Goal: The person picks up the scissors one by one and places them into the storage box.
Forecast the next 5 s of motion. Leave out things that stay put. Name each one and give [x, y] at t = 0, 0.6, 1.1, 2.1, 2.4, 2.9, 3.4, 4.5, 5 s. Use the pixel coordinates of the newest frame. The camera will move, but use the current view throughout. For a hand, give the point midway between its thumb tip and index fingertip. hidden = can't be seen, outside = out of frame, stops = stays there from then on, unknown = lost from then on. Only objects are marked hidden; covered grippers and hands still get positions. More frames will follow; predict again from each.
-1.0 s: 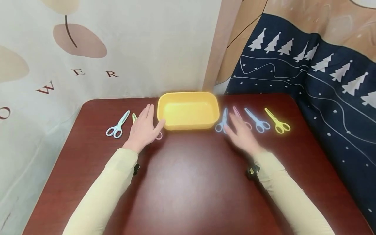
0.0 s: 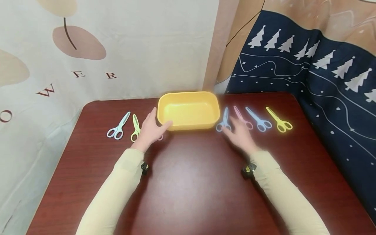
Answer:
light blue scissors: [225, 121] [225, 121] [225, 121] [225, 120] [225, 119] [226, 118] [227, 119] [235, 115] [234, 112]
right hand: [219, 122] [216, 125] [216, 126] [217, 125] [218, 124] [220, 123] [222, 122] [230, 117] [232, 114]

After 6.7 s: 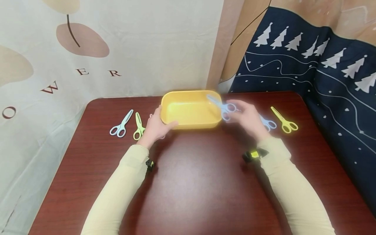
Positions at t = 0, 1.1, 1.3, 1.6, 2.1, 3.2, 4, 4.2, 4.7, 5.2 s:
light blue scissors: [222, 106] [210, 105] [208, 105] [206, 105] [202, 105] [194, 102] [188, 104] stops
right hand: [220, 108] [210, 107] [208, 106] [206, 105] [201, 104] [194, 100] [188, 101] [187, 102] [188, 106] [191, 107]

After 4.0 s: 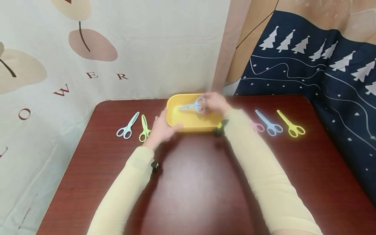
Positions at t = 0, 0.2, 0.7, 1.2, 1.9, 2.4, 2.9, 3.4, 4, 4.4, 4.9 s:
right hand: [193, 104] [192, 104] [193, 109] [197, 110] [197, 103] [204, 103] [212, 102] [223, 101] [234, 107] [239, 110] [248, 116]

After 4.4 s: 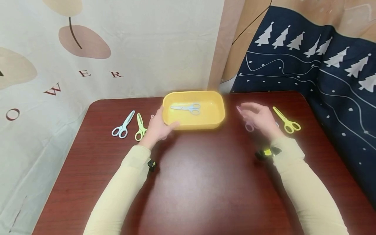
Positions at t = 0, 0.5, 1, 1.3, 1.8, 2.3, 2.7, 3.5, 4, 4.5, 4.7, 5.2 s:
right hand: [235, 108] [245, 113] [249, 118] [249, 120] [247, 122] [244, 123] [244, 123] [243, 123] [243, 122] [247, 119] [248, 118] [248, 116]

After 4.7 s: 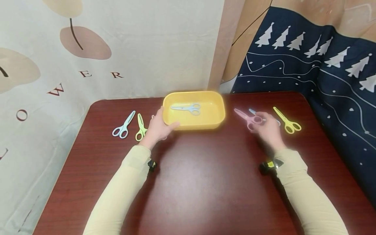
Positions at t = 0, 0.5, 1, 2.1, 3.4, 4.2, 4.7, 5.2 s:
pink scissors: [248, 119] [247, 117] [245, 116] [244, 110] [235, 102] [225, 99] [219, 96] [212, 96]
right hand: [249, 118] [248, 116] [247, 116] [245, 110] [236, 101] [225, 96] [220, 93] [214, 93]

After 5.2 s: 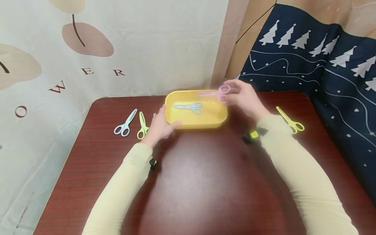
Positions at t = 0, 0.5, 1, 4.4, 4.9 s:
pink scissors: [215, 94] [208, 94] [202, 97] [189, 113] [189, 113]
right hand: [217, 91] [209, 91] [202, 93] [203, 105] [209, 105]

